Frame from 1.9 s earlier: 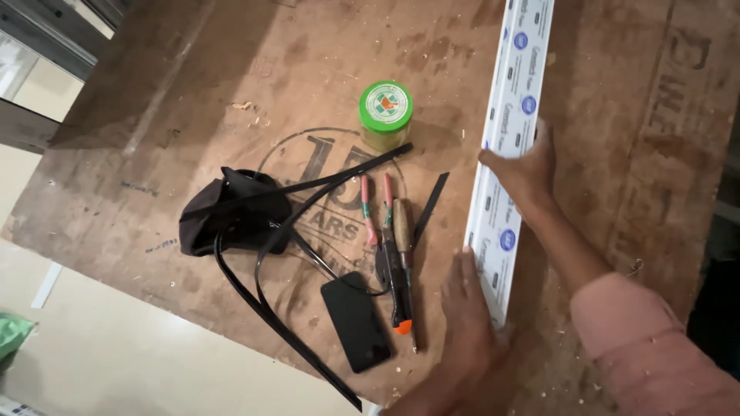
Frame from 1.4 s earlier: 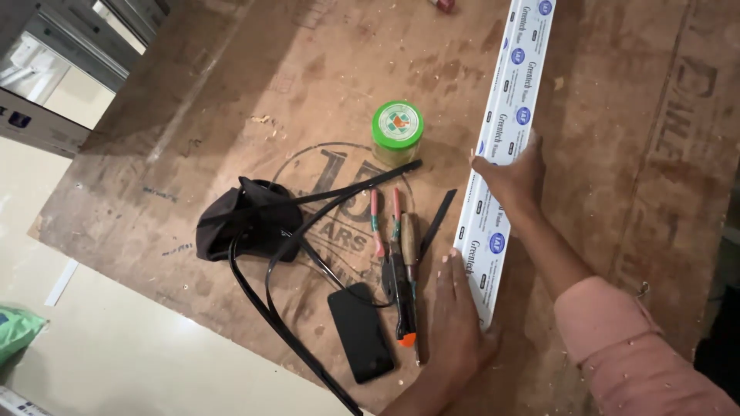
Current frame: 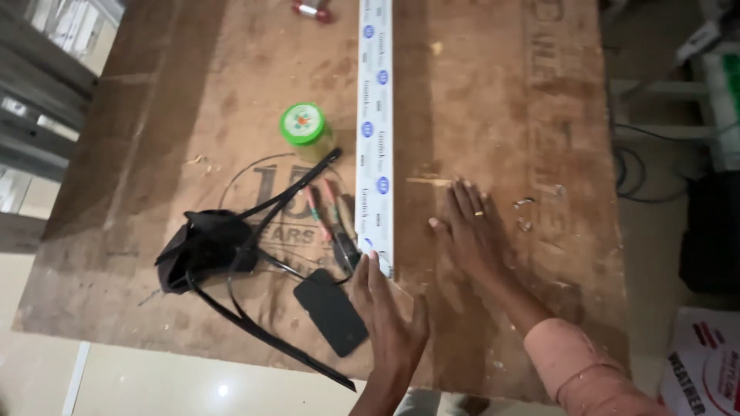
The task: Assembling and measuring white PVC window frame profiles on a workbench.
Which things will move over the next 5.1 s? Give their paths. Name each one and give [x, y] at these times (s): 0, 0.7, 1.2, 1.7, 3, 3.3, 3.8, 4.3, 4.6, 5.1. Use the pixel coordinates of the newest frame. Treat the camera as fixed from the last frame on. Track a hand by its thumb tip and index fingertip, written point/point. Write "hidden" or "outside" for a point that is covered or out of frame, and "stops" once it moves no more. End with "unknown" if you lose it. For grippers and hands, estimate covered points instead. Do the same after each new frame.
white PVC frame profile: [376, 116] [300, 48] stops
white PVC frame profile with black seal: hidden hidden hidden hidden hidden hidden hidden outside outside [675, 371]
left hand: [419, 294]/[372, 255] outside outside outside outside unknown
right hand: [445, 213]/[462, 180] outside outside unknown

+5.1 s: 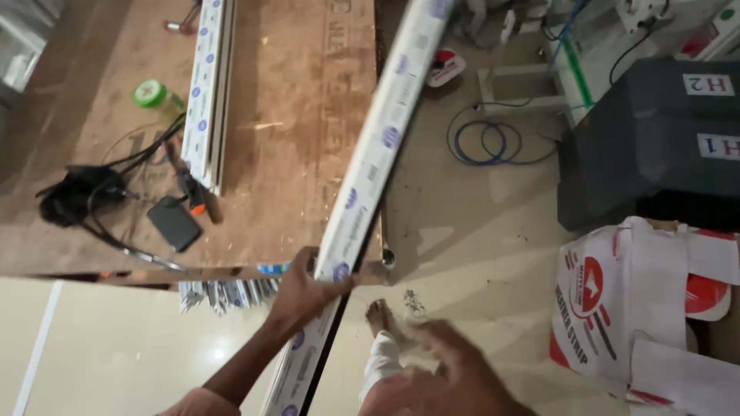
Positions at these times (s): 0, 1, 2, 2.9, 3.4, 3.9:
white PVC frame profile with black seal: [356, 202] [375, 137] [391, 153] [401, 138] [405, 147] [395, 168]
wooden-handled chisel: [194, 188] [194, 188] hidden [195, 188] [199, 194] [211, 209]
left hand: [357, 286]/[325, 258] [374, 106]/[356, 111] [374, 110]/[354, 103] [198, 194]/[187, 193] [200, 216]/[206, 224] [220, 238]/[223, 243]
right hand: [414, 366]/[412, 317] [334, 239]/[372, 190] [344, 238]/[371, 192] [313, 217]/[327, 173] [310, 213]/[319, 177] [287, 213]/[283, 182]

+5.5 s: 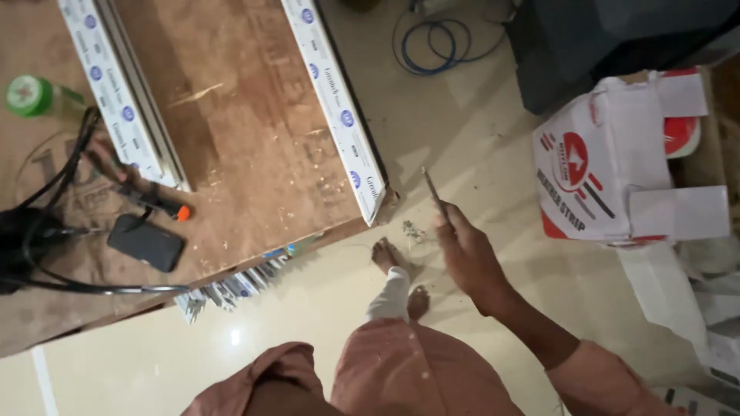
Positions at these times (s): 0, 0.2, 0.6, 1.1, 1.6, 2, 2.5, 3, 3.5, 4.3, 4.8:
white PVC frame profile with black seal: [332, 98] [332, 98] [332, 98] [347, 117] [350, 129] [348, 131] [350, 136] [354, 134] stops
wooden-handled chisel: [449, 226] [458, 257] [437, 248] [408, 231] [413, 236] [415, 237] [421, 235] [425, 230] [423, 227] [418, 220] [415, 210]
right hand: [431, 222]/[435, 207] [452, 226]/[436, 222] [421, 232]/[419, 210] [391, 224]/[388, 196] [390, 222]/[386, 197] [393, 223]/[386, 197] [394, 215]/[386, 189] [396, 210]/[385, 191] [396, 210]/[382, 185] [389, 200]/[379, 177] [385, 188]/[377, 174]

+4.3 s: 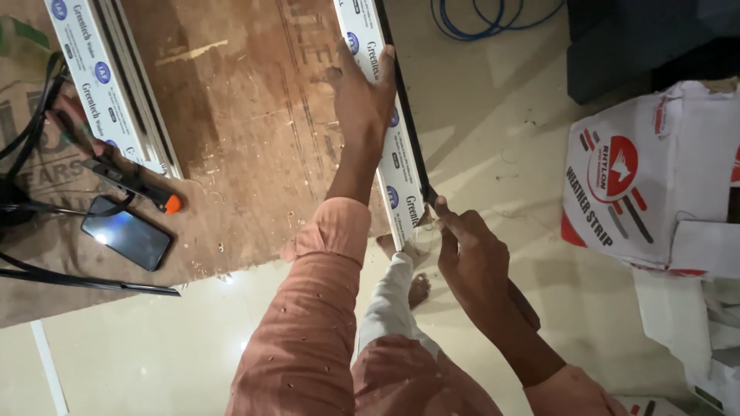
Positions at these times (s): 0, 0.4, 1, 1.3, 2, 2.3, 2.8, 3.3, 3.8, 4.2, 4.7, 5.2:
white PVC frame profile with black seal: [380, 110] [380, 113] [382, 111] [383, 105] [378, 75] [375, 59] [364, 30] [356, 9] outside outside outside outside
wooden-handled chisel: [480, 257] [477, 243] [471, 207] [469, 181] [450, 109] [444, 78] [430, 27] outside outside outside outside outside
left hand: [387, 49]/[338, 35] [387, 50]/[339, 35] [389, 48]/[340, 34] [390, 46]/[340, 33] [379, 42]/[342, 29] [380, 43]/[342, 28] [377, 43]/[341, 27] [376, 45]/[337, 28] [379, 47]/[335, 32] [380, 51]/[333, 33] [395, 61]/[329, 27] [394, 69]/[331, 33]
right hand: [444, 224]/[436, 197] [440, 210]/[432, 191] [433, 170]/[427, 153] [428, 143]/[422, 130] [409, 68]/[403, 55] [401, 36]/[398, 25] outside outside outside outside outside outside

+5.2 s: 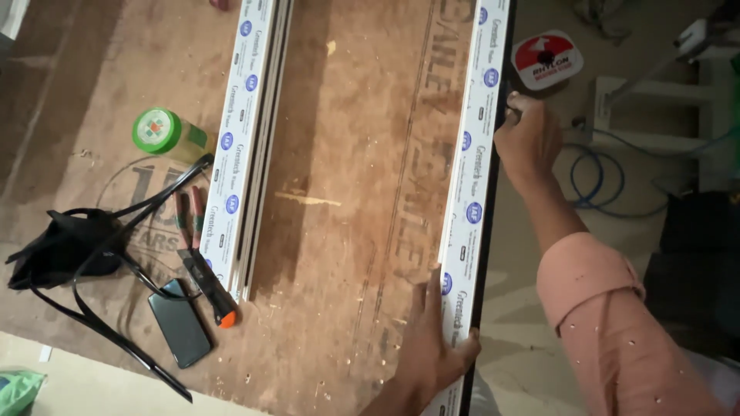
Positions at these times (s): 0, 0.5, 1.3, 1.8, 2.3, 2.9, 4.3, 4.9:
white PVC frame profile with black seal: [472, 185] [471, 176] [471, 130] [480, 127] [485, 118] [485, 107] [485, 98] [483, 87]
wooden-handled chisel: [531, 141] [528, 120] [530, 129] [536, 138] [535, 135] [535, 106] [538, 63] [541, 39]
left hand: [473, 337]/[430, 265] [471, 336]/[429, 265] [489, 100]/[454, 84] [488, 87]/[463, 88] stops
right hand: [511, 109]/[510, 100] [508, 92]/[508, 82] [497, 98]/[500, 98] [509, 109]/[510, 98] [512, 105]/[515, 94] [513, 80]/[515, 67] [516, 44]/[514, 37] [522, 21]/[522, 17]

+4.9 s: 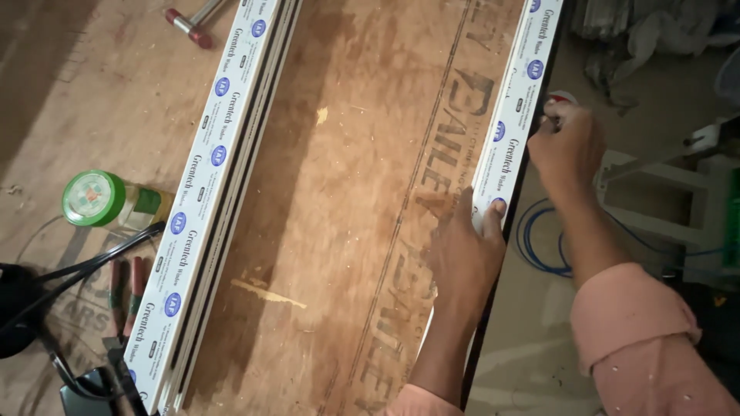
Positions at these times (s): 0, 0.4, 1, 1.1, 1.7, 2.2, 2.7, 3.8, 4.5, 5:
white PVC frame profile with black seal: [491, 196] [490, 195] [491, 185] [492, 185] [489, 180] [497, 169] [499, 167] [497, 165] [501, 160] [507, 159]
wooden-handled chisel: [564, 141] [562, 139] [567, 119] [569, 116] [571, 82] [572, 95] [579, 84] [587, 48] [591, 35] [627, 13]
right hand: [546, 117]/[546, 109] [545, 116]/[547, 104] [549, 100]/[550, 88] [550, 98]/[550, 86] [556, 75]/[559, 67] [554, 76]/[560, 66] [559, 69]/[563, 61] [573, 42]/[582, 30] [577, 31]/[582, 21] [618, 2]/outside

